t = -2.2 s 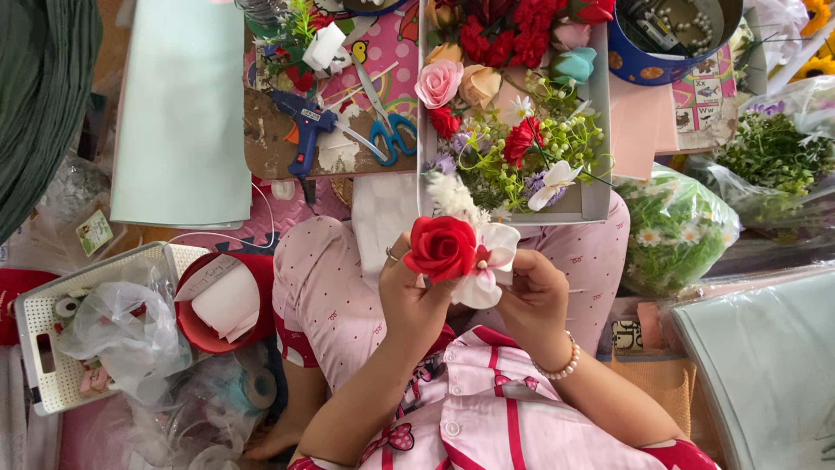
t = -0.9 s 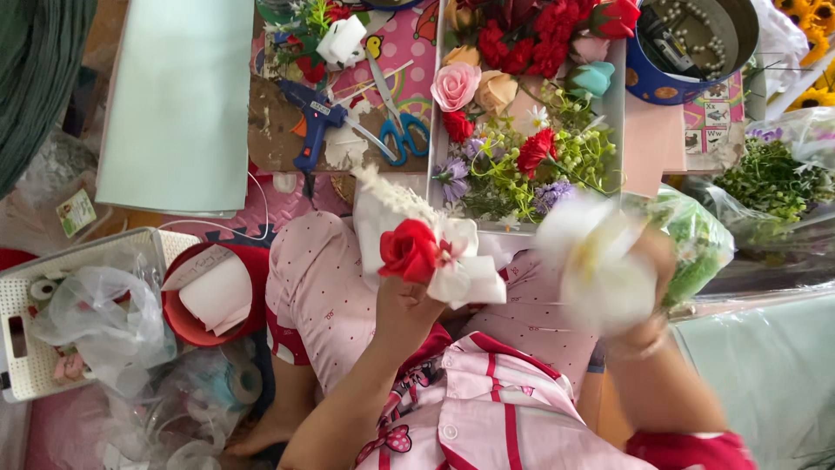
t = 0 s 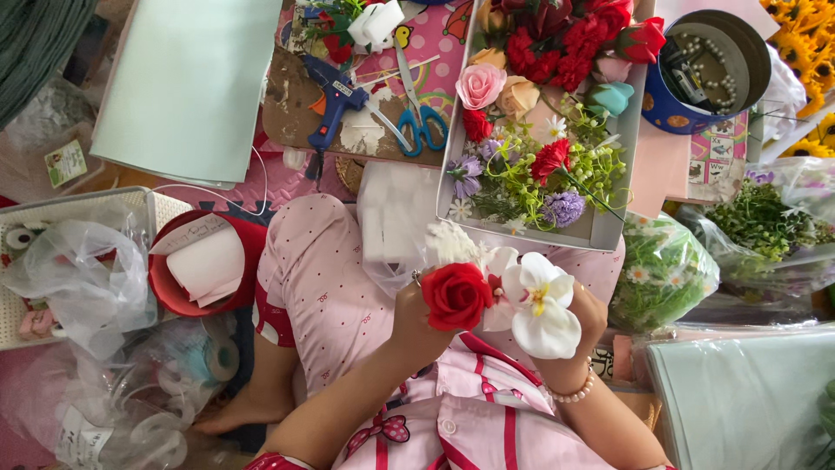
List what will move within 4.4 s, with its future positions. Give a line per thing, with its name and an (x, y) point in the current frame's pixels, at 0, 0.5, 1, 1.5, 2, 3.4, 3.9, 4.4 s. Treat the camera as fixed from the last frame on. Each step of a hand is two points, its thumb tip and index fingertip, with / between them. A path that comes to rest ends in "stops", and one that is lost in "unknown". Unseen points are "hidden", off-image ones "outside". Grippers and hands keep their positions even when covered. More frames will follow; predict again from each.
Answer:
red rose bouquet on white foam block: (459, 290) (457, 293) (445, 299) (435, 293) (437, 314) (459, 347) (459, 342) (456, 326)
white orchid flower: (541, 304) (535, 308) (515, 307) (496, 311) (501, 336) (516, 391) (517, 387) (504, 386)
red carnation stem: (551, 159) (551, 159) (551, 159) (551, 159) (557, 160) (622, 297) (609, 325) (550, 330)
left hand: (501, 308)/(483, 288) (485, 305)/(464, 285) (469, 315)/(469, 298) (472, 313)/(464, 292) (468, 309)/(482, 291) (464, 312)/(446, 311) (467, 312)/(449, 308) (460, 298)/(468, 311)
right hand: (520, 301)/(542, 301) (518, 304)/(531, 299) (485, 304)/(509, 306) (552, 240)/(563, 224) (596, 185)/(595, 181) (555, 324)/(551, 312) (543, 330)/(536, 327) (535, 319)/(541, 320)

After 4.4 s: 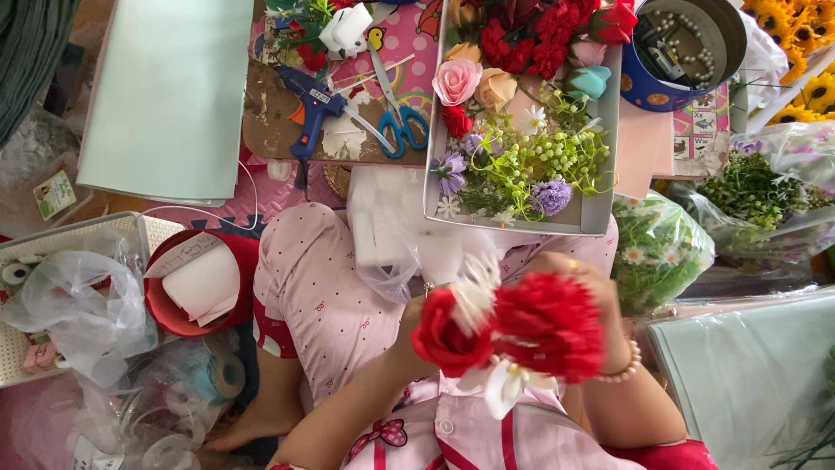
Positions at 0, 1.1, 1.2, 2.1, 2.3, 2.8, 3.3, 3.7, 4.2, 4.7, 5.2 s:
red rose bouquet on white foam block: (457, 326) (452, 312) (451, 310) (444, 303) (461, 295) (456, 293) (446, 296) (445, 289) (438, 287) (435, 286) (443, 289)
white orchid flower: (509, 383) (514, 358) (514, 358) (520, 317) (572, 303) (562, 322) (533, 311) (516, 312) (505, 301) (500, 290) (503, 292)
red carnation stem: (548, 325) (518, 302) (517, 303) (496, 261) (510, 255) (509, 254) (493, 253) (498, 247) (483, 245) (476, 241) (484, 245)
left hand: (458, 298)/(468, 311) (444, 299)/(445, 291) (445, 300)/(443, 289) (483, 304)/(455, 274) (489, 306)/(456, 277) (475, 296)/(465, 270) (472, 302)/(452, 274) (475, 302)/(460, 272) (469, 303)/(457, 275) (472, 305)/(455, 282) (475, 301)/(451, 284)
right hand: (532, 316)/(539, 315) (494, 330)/(502, 318) (491, 328)/(501, 316) (497, 293)/(501, 285) (524, 292)/(526, 286) (566, 313)/(568, 310) (508, 298)/(537, 316) (506, 298)/(518, 298) (496, 294)/(515, 311) (493, 282)/(499, 288) (497, 282)/(504, 302)

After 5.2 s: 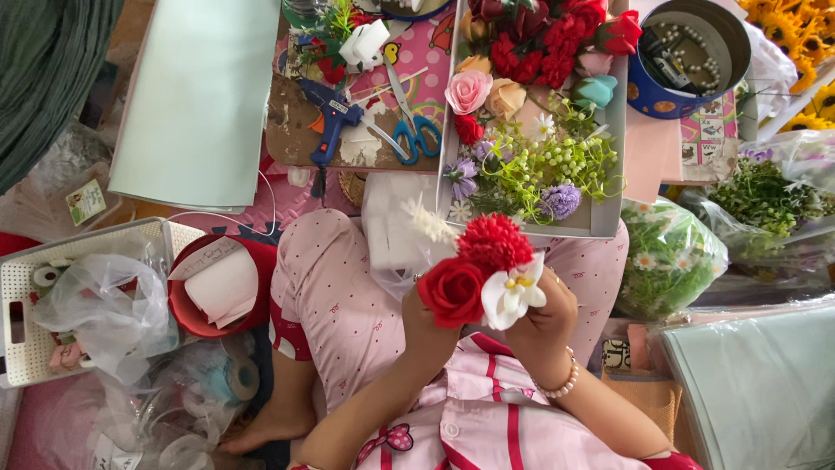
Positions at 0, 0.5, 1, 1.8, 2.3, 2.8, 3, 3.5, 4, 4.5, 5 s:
red rose bouquet on white foam block: (454, 287) (465, 308) (461, 287) (451, 265) (424, 303) (437, 301) (460, 286) (515, 257) (512, 222) (508, 218) (513, 122)
white orchid flower: (513, 290) (522, 316) (513, 304) (492, 296) (471, 317) (486, 321) (511, 311) (552, 303) (541, 268) (540, 251) (544, 122)
red carnation stem: (493, 244) (508, 264) (507, 251) (492, 248) (463, 276) (483, 278) (508, 268) (595, 241) (583, 212) (583, 188) (675, 176)
left hand: (485, 300)/(461, 282) (494, 311)/(465, 282) (481, 294)/(460, 267) (476, 305)/(470, 291) (445, 314)/(440, 296) (454, 306)/(451, 291) (472, 297)/(472, 276) (522, 299)/(516, 280) (531, 282)/(532, 275) (521, 271)/(522, 261) (491, 185)/(463, 161)
right hand: (506, 280)/(514, 299) (498, 291)/(515, 306) (505, 300)/(519, 292) (492, 309)/(496, 296) (507, 300)/(508, 281) (556, 248)/(559, 236) (584, 251)/(588, 238) (611, 253)/(595, 258) (589, 231)/(581, 235) (573, 202)/(574, 202) (660, 200)/(641, 190)

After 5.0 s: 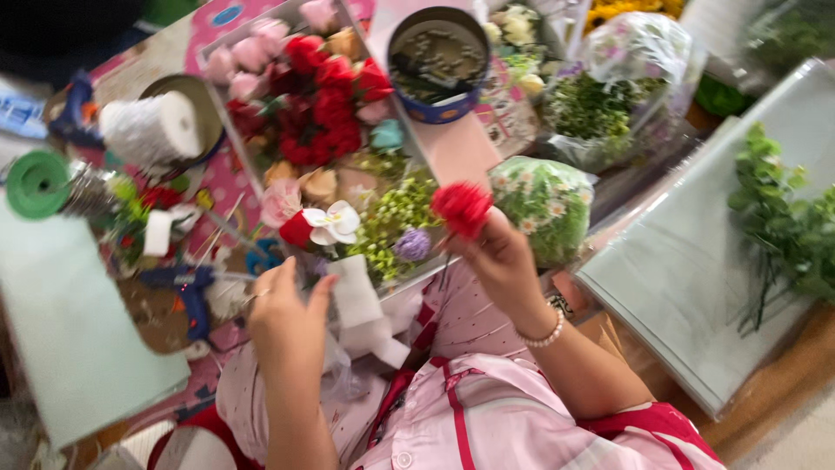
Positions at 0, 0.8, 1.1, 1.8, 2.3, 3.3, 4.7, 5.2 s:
red carnation stem: (462, 209) (334, 300) (334, 341) (321, 332) (323, 333) outside outside outside
green sprig with small white flowers: hidden hidden hidden (653, 113) (673, 111) (438, 328) (383, 348) (380, 348)
left hand: (342, 280)/(309, 272) (383, 317)/(385, 312) (383, 339)/(390, 333) (378, 331)/(383, 328) (379, 334)/(385, 329) (345, 424)/(354, 415) (403, 388)/(388, 400) (393, 381)/(391, 398)
right hand: (458, 240)/(448, 229) (536, 213)/(527, 203) (617, 120)/(614, 106) (642, 107)/(640, 102) (672, 105)/(669, 93) (444, 289)/(434, 281) (415, 351)/(408, 338) (411, 356)/(401, 344)

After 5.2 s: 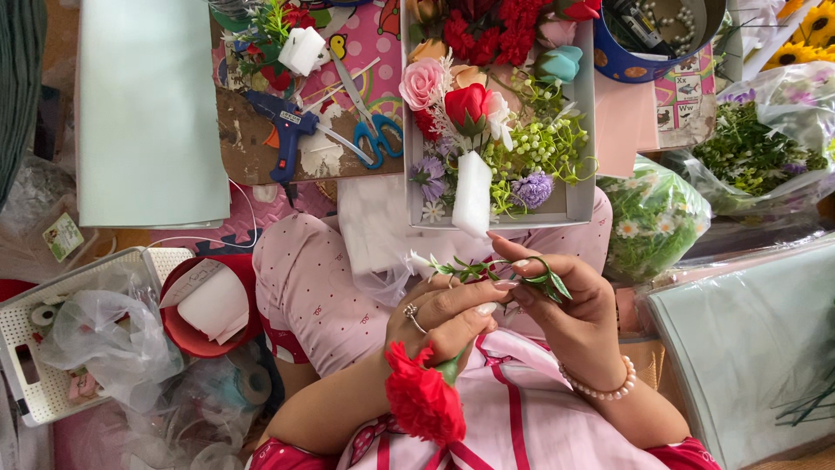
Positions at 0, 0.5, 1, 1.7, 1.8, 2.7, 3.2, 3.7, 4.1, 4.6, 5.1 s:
red carnation stem: (424, 394) (449, 382) (446, 365) (415, 364) (420, 375) (427, 347) (433, 351) (448, 407) (491, 425) (514, 412) (513, 397)
green sprig with small white flowers: (493, 270) (489, 261) (481, 256) (497, 254) (498, 257) (497, 246) (498, 244) (529, 275) (540, 271) (535, 275) (535, 275)
left hand: (493, 307)/(487, 321) (502, 305)/(496, 306) (496, 304)/(493, 304) (486, 305)/(479, 297) (495, 311)/(484, 301) (492, 293)/(485, 289) (494, 294)/(485, 290) (511, 321)/(495, 310) (523, 328)/(499, 329) (513, 301)/(517, 318) (512, 294)/(519, 309)
right hand: (519, 292)/(520, 276) (517, 284)/(511, 266) (509, 284)/(497, 263) (514, 287)/(513, 268) (516, 289)/(520, 264) (502, 281)/(501, 262) (498, 279)/(499, 256) (531, 277)/(529, 256) (543, 272)/(549, 268) (541, 272)/(547, 272) (533, 271)/(538, 271)

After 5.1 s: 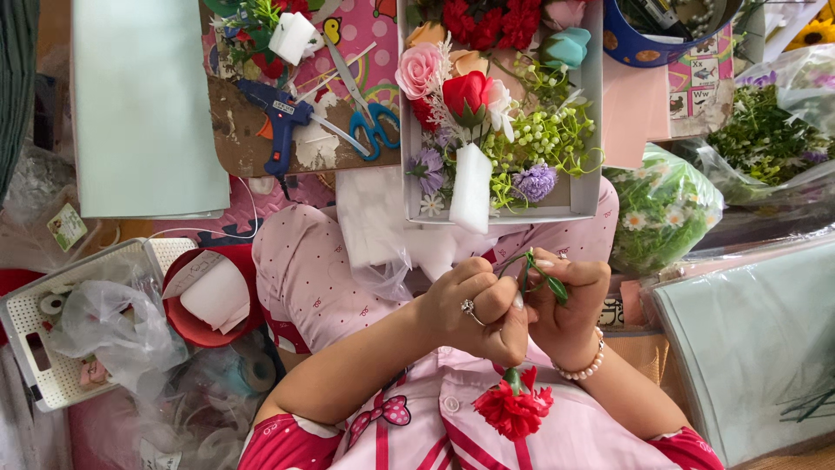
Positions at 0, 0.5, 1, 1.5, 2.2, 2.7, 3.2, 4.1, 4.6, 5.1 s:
red carnation stem: (514, 403) (388, 370) (401, 317) (414, 286) (458, 300) (540, 187) (413, 253) (412, 265) (447, 244) (495, 205)
green sprig with small white flowers: (539, 275) (506, 299) (508, 299) (515, 306) (530, 302) (541, 276) (494, 289) (453, 236) (459, 200) (444, 189)
left hand: (515, 297)/(521, 312) (476, 309)/(476, 304) (483, 301)/(488, 297) (485, 292)/(479, 297) (520, 309)/(512, 309) (462, 255)/(483, 237) (478, 276)/(481, 258) (452, 297)/(413, 231) (464, 271)/(455, 263) (467, 245)/(456, 232)
right hand: (538, 269)/(543, 270) (633, 278)/(560, 220) (528, 291)/(522, 280) (532, 299)/(524, 299) (536, 308)/(524, 303) (526, 280)/(508, 279) (492, 284)/(483, 270) (477, 280)/(469, 291) (470, 281)/(469, 289) (484, 274)/(477, 283)

